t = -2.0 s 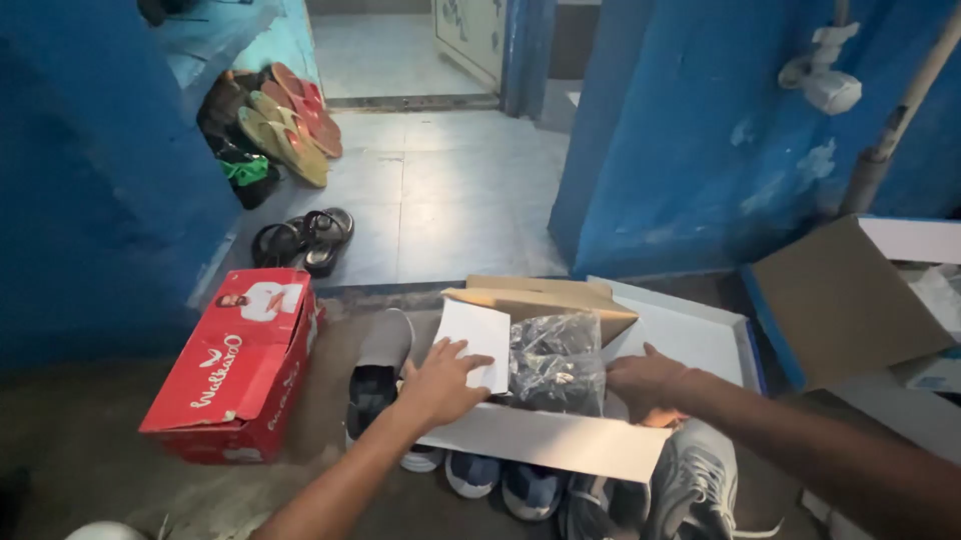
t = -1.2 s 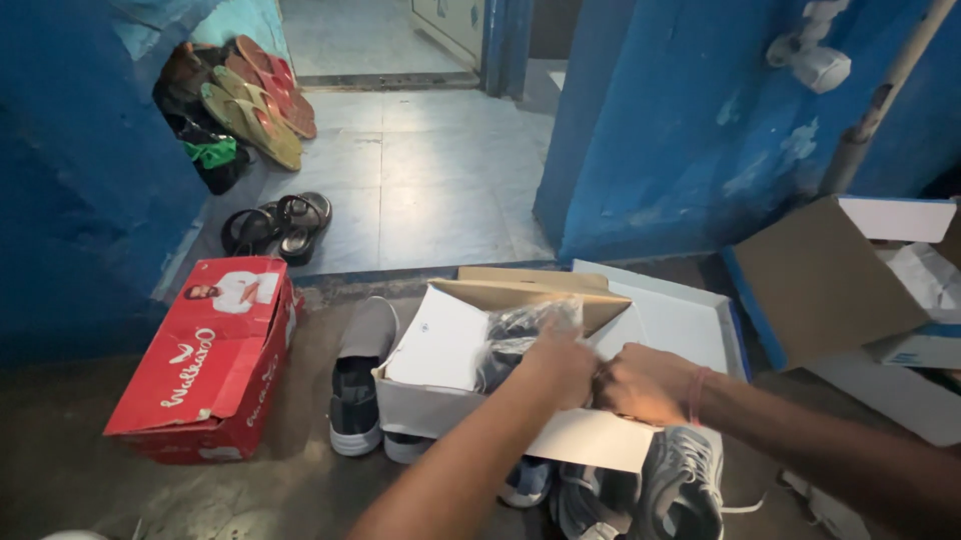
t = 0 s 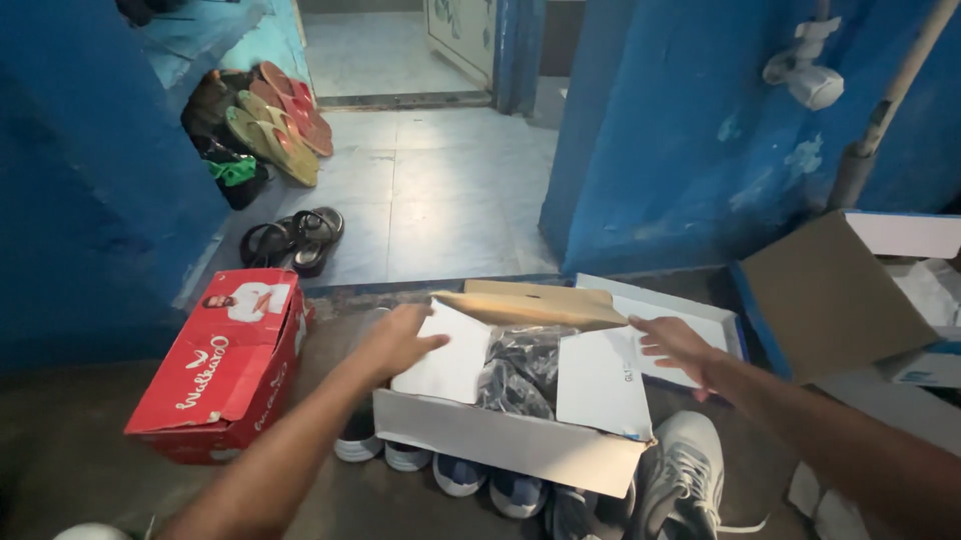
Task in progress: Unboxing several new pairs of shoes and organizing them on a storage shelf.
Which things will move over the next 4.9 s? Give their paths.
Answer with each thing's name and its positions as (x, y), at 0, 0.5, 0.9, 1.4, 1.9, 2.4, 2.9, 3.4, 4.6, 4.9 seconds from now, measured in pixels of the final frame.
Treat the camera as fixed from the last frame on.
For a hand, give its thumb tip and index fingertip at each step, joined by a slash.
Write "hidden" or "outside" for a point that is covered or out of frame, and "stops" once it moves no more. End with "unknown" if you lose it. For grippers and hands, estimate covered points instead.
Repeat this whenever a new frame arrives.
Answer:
narrow white shoebox with blue lid: (518, 390) (516, 395) (514, 387) (499, 379) (496, 381) (506, 384) (512, 371) (408, 317) outside outside
left hand: (444, 338)/(429, 312) (411, 373)/(392, 379) (401, 361)/(395, 378) (374, 321)/(379, 340) (393, 329)/(385, 340) (375, 333)/(387, 368) (394, 352)/(402, 395) (235, 278)/(313, 325) outside outside/(22, 510)
right hand: (633, 319)/(644, 330) (621, 308)/(620, 313) (642, 310)/(630, 296) (617, 364)/(577, 347) (578, 415)/(552, 351) (604, 349)/(643, 345) (621, 368)/(612, 354) (561, 288)/(565, 297) (104, 324)/(139, 318) (127, 404)/(159, 364)

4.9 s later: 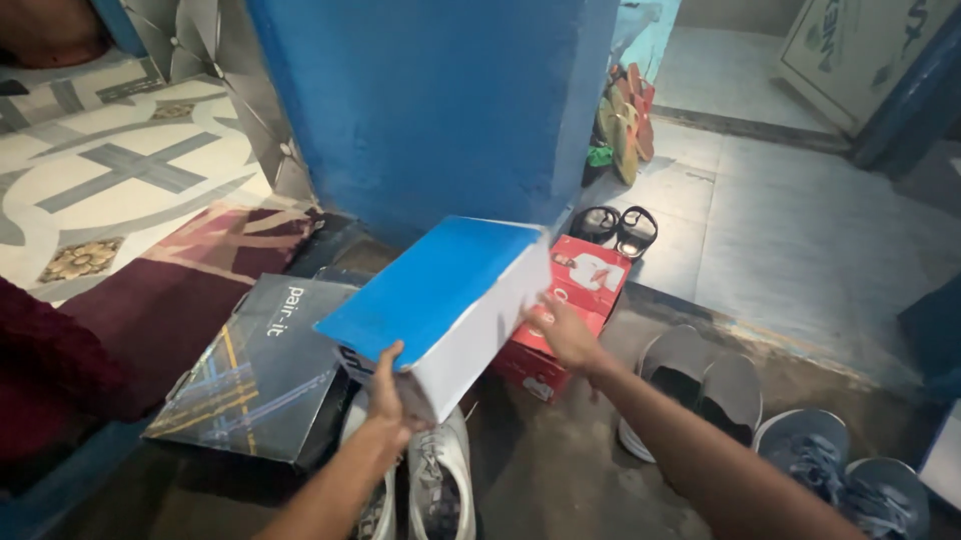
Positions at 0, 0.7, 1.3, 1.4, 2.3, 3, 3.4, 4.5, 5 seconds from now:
pair of white sneakers: (411, 477) (411, 477) (430, 474) (435, 493) (562, 505) (580, 464) stops
left hand: (405, 344)/(441, 352) (423, 335)/(403, 381) (443, 326)/(460, 353) (444, 328)/(464, 355) (458, 383)/(432, 438) (724, 322)/(686, 333) (938, 399)/(889, 391) outside outside
right hand: (525, 314)/(538, 293) (549, 416)/(539, 388) (417, 539)/(414, 499) outside/(430, 518) (630, 493)/(631, 490) outside outside outside outside

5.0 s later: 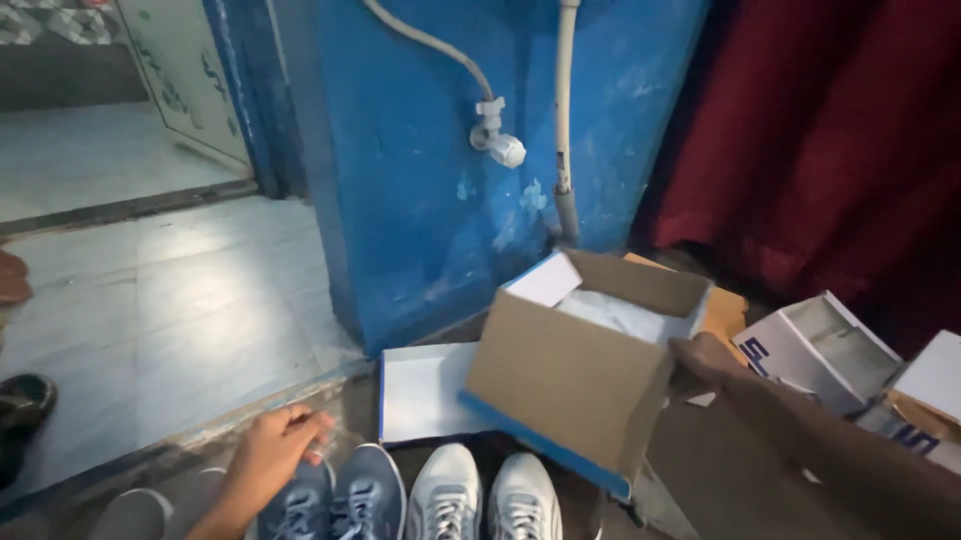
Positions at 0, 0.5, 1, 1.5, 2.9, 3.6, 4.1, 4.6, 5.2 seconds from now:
wide cardboard shoebox with blue lid: (593, 348) (330, 427) (160, 477) (202, 451) outside outside outside outside outside
pair of grey slip-on shoes: (158, 510) (158, 510) (158, 510) (158, 510) (158, 510) (158, 510) (158, 510) outside (230, 471)
left hand: (321, 418)/(329, 423) (241, 433)/(167, 428) (108, 517)/outside outside outside outside outside outside outside
right hand: (675, 340)/(668, 366) (441, 382)/(452, 404) (311, 428)/(306, 422) (358, 389)/(362, 390) (71, 508)/(105, 369) (49, 451)/(68, 421) (98, 528)/(102, 517) outside (241, 439)/(257, 431)

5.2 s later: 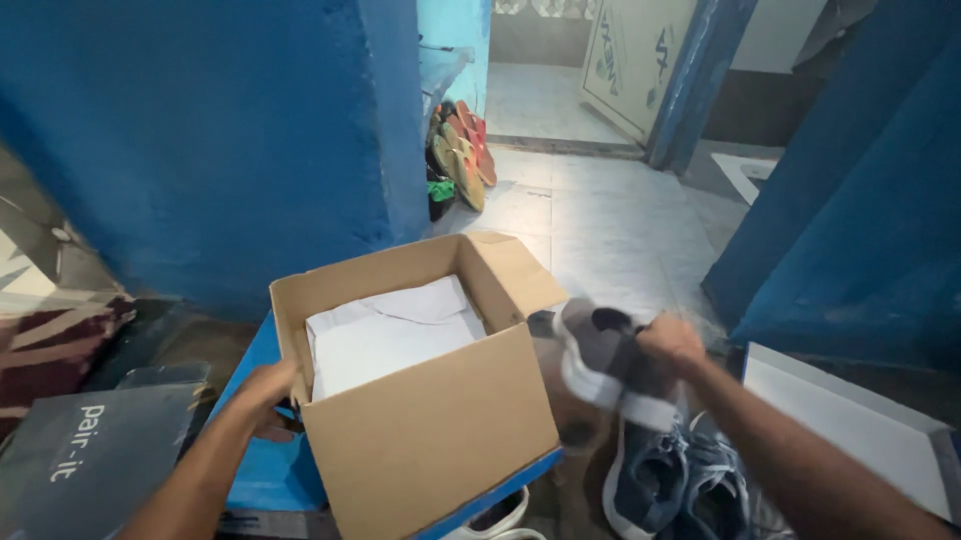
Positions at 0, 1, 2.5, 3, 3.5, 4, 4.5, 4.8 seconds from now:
wide cardboard shoebox with blue lid: (417, 368) (423, 374) (427, 373) (403, 373) (401, 383) (404, 390) (383, 315) (387, 325)
pair of grey slip-on shoes: (616, 360) (488, 247) (394, 337) (398, 333) (398, 333) (398, 333) hidden hidden
left hand: (303, 361)/(304, 380) (313, 323)/(310, 360) (310, 334)/(306, 362) (270, 345)/(214, 346) (296, 382)/(322, 372) (295, 419)/(310, 378) (293, 319)/(287, 318) (303, 290)/(288, 280)
right hand: (648, 339)/(654, 340) (562, 233)/(557, 231) (460, 311)/(450, 316) (547, 302)/(582, 280) (520, 358)/(484, 336) (539, 392)/(503, 333) (489, 302)/(489, 286) (463, 256)/(478, 236)

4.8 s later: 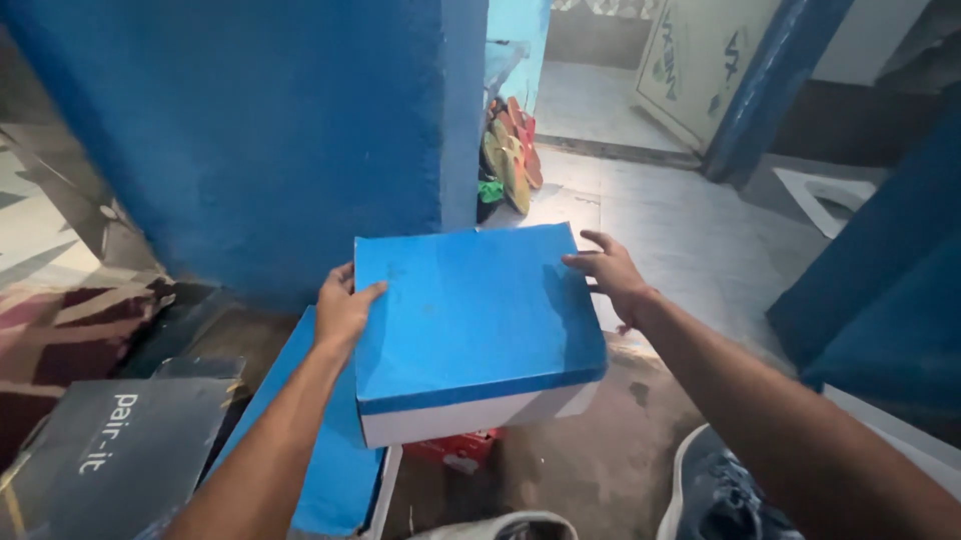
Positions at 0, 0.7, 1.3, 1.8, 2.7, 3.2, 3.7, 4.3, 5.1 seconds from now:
wide cardboard shoebox with blue lid: (478, 330) (470, 342) (538, 327) outside stops
left hand: (383, 280)/(364, 267) (385, 297)/(363, 265) (423, 261)/(401, 235) (702, 249)/(675, 214) outside outside outside outside outside
right hand: (565, 259)/(577, 237) (540, 272)/(547, 252) (611, 321)/(605, 268) outside outside outside outside outside outside

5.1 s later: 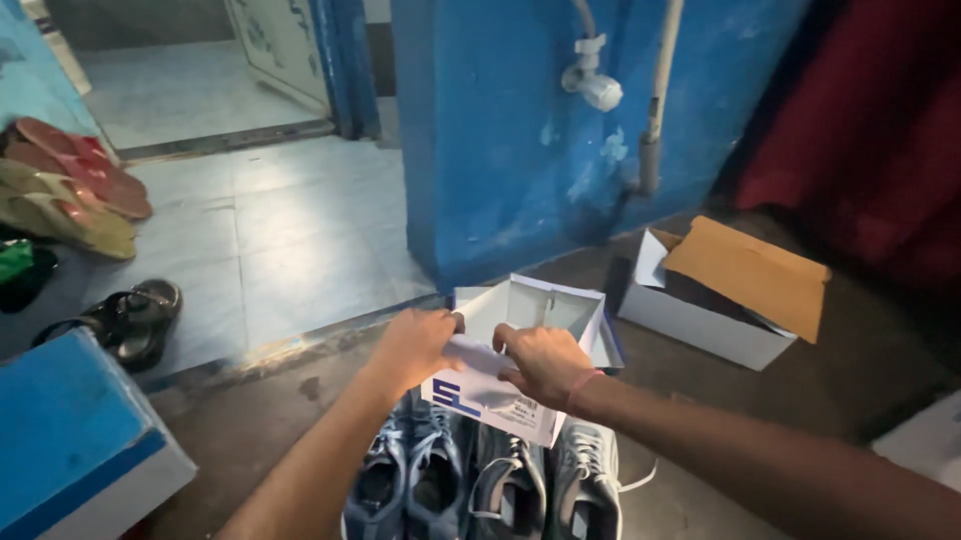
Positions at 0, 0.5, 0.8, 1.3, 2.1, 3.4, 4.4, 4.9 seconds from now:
white lidless SL shoebox: (518, 353) (488, 361) (480, 373) (465, 370) (489, 367) (465, 329) (287, 349) (271, 375)
left hand: (461, 369)/(457, 335) (458, 396)/(451, 370) (444, 397)/(439, 375) (429, 407)/(427, 395) (438, 395)/(447, 389) (344, 354)/(336, 366) (180, 398)/(176, 409) (156, 425)/(161, 430)
right hand: (499, 378)/(501, 351) (511, 411)/(512, 383) (495, 406)/(499, 388) (477, 414)/(484, 407) (464, 419)/(482, 409) (508, 372)/(508, 342) (445, 418)/(432, 408) (389, 491)/(412, 484)

